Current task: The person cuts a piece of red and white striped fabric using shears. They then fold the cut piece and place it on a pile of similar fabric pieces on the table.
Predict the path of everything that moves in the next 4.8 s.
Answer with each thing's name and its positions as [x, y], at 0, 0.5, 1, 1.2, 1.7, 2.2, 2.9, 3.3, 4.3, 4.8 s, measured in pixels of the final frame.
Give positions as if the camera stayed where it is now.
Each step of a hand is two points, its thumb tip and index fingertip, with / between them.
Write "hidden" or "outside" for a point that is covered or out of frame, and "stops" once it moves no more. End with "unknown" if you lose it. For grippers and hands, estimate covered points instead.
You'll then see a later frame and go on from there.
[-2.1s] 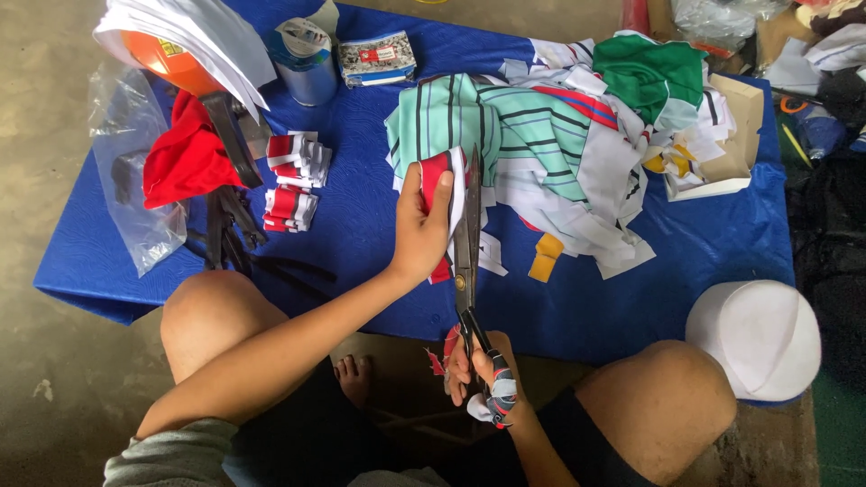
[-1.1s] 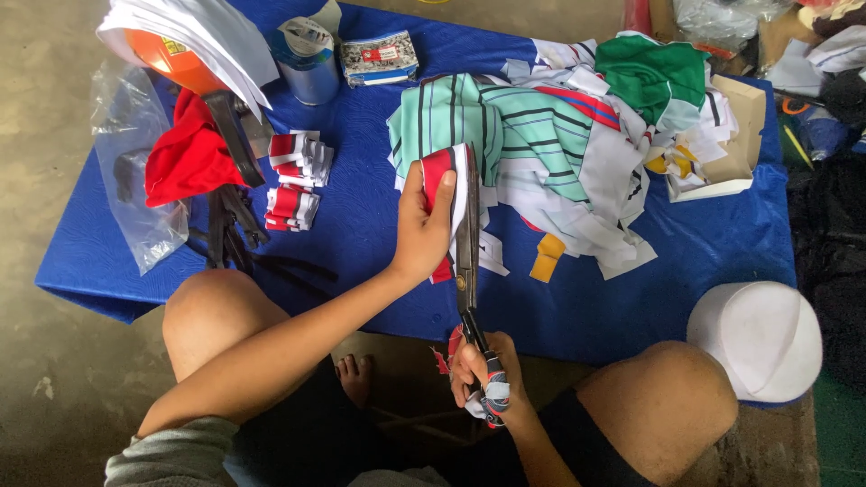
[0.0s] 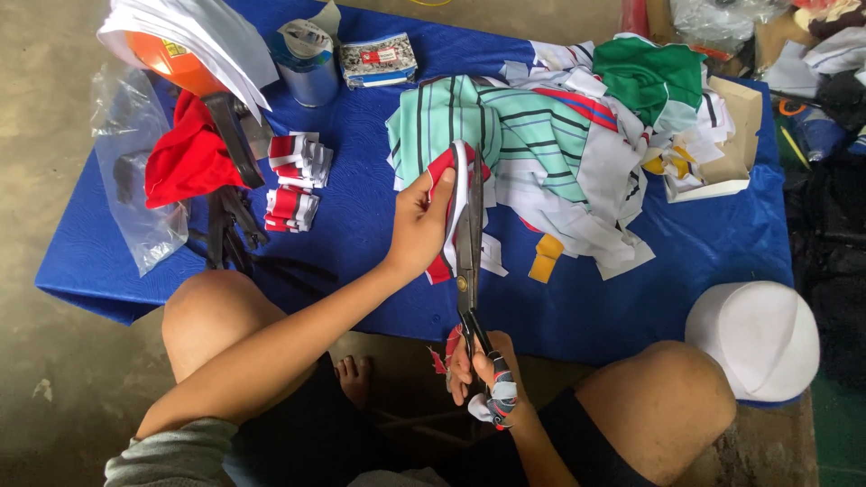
left hand: [449, 174]/[468, 163] [463, 180]/[471, 193] [465, 180]/[459, 201] [464, 183]/[467, 193] [473, 193]/[454, 219] [475, 198]/[459, 222] [479, 202]/[456, 227] [481, 204]/[458, 229] [449, 176]/[446, 211] [450, 182]/[449, 217]
right hand: [470, 362]/[462, 372] [477, 360]/[462, 371] [478, 354]/[461, 364] [476, 355]/[461, 365] [471, 352]/[462, 361] [473, 349]/[465, 362] [471, 345]/[465, 364] [470, 342]/[466, 367] [473, 358]/[457, 369] [467, 362]/[454, 369]

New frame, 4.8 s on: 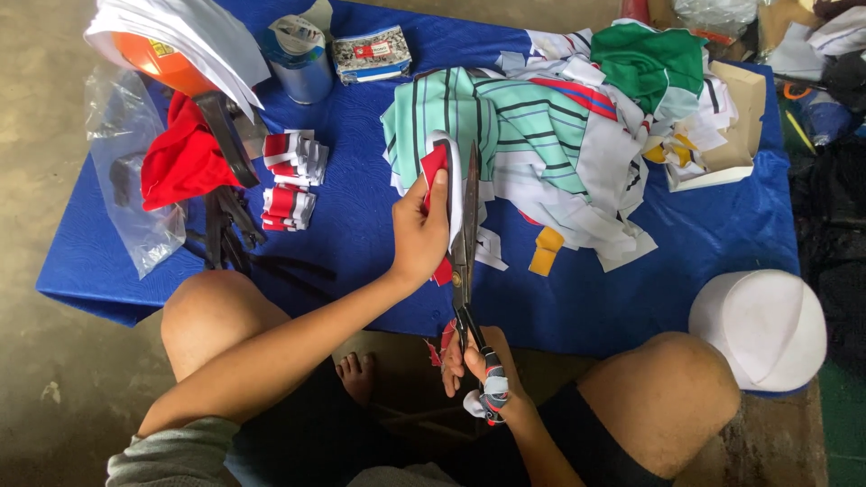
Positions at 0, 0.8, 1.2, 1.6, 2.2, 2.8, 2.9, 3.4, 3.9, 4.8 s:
left hand: [443, 176]/[443, 211] [434, 181]/[454, 181] [430, 179]/[449, 192] [433, 182]/[453, 195] [434, 181]/[453, 193] [436, 183]/[456, 179] [436, 183]/[456, 183] [435, 184]/[457, 183] [434, 179]/[447, 208] [442, 176]/[438, 213]
right hand: [466, 358]/[454, 364] [466, 361]/[456, 366] [468, 362]/[456, 368] [466, 358]/[457, 366] [450, 349]/[456, 364] [459, 356]/[457, 368] [460, 357]/[456, 368] [454, 348]/[460, 369] [451, 347]/[461, 370] [466, 359]/[458, 367]

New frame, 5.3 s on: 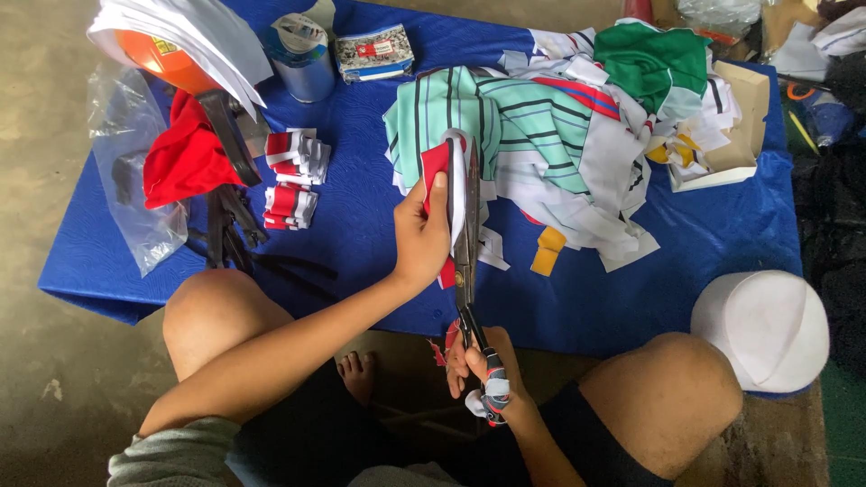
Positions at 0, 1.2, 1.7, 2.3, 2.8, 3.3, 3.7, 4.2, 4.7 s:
left hand: [441, 180]/[447, 213] [432, 165]/[447, 145] [431, 173]/[443, 149] [432, 172]/[445, 147] [438, 160]/[447, 180] [429, 164]/[435, 200] [424, 167]/[443, 190] [425, 170]/[436, 199] [425, 170]/[435, 201]

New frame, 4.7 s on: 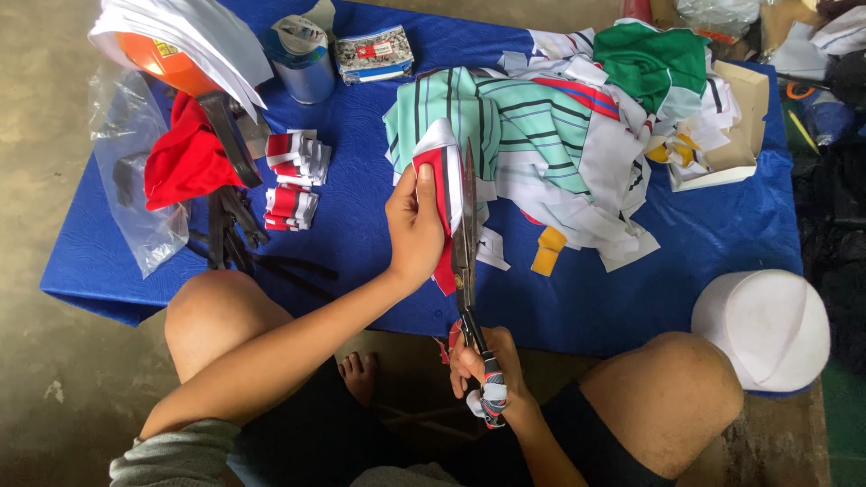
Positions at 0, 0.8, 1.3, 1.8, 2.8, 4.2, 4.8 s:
left hand: [425, 171]/[434, 202] [447, 164]/[448, 175] [432, 180]/[446, 195] [438, 180]/[448, 192] [426, 184]/[437, 201] [450, 178]/[453, 179] [450, 178]/[454, 178]

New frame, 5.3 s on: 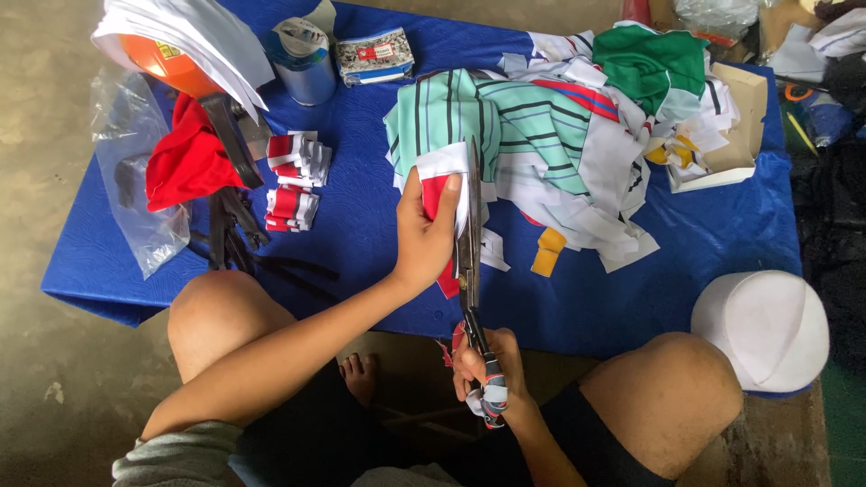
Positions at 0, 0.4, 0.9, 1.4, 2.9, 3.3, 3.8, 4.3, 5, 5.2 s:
large shears with cloth-wrapped handles: [470, 287] [474, 287] [473, 287] [470, 286] [478, 286] [481, 285] [571, 162] stops
red and white striped fabric strip: [447, 215] [453, 219] [452, 219] [447, 219] [458, 225] [458, 224] [440, 224] [452, 232] [485, 234] [472, 248]
left hand: [454, 181]/[451, 194] [464, 191]/[464, 191] [462, 190]/[464, 189] [457, 180]/[461, 173] [471, 194]/[445, 221] [470, 193]/[446, 220] [435, 150]/[444, 156] [463, 182]/[461, 199] [501, 241]/[500, 214] [491, 225]/[490, 177]
right hand: [457, 352]/[463, 371] [472, 361]/[467, 369] [462, 350]/[470, 373] [459, 352]/[462, 367] [464, 346]/[470, 370] [466, 342]/[469, 364] [557, 202]/[565, 216] [529, 200]/[555, 200] [536, 197]/[544, 183] [508, 216]/[521, 194]

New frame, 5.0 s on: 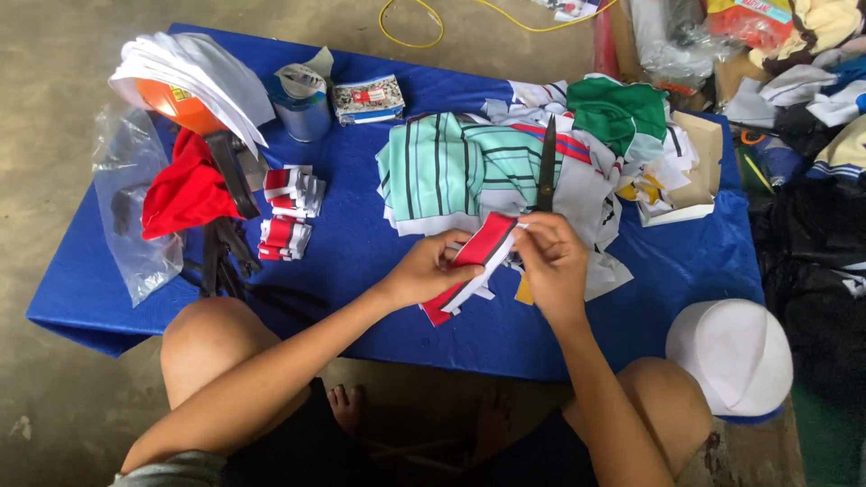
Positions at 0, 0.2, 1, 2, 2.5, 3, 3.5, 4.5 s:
red and white striped fabric strip: [470, 266] [457, 279] [454, 280] [472, 270] [457, 269] [465, 273] [468, 268] [454, 266]
left hand: [484, 273]/[483, 247] [475, 258]/[474, 214] [471, 260]/[468, 253] [477, 274]/[474, 244] [476, 262]/[462, 222] [475, 258]/[471, 236] [484, 273]/[489, 265] [475, 249]/[472, 245]
right hand: [515, 233]/[523, 220] [490, 250]/[503, 229] [493, 254]/[490, 246] [513, 242]/[529, 220] [484, 258]/[484, 253] [494, 248]/[495, 242] [502, 242]/[501, 235] [476, 267]/[475, 252]

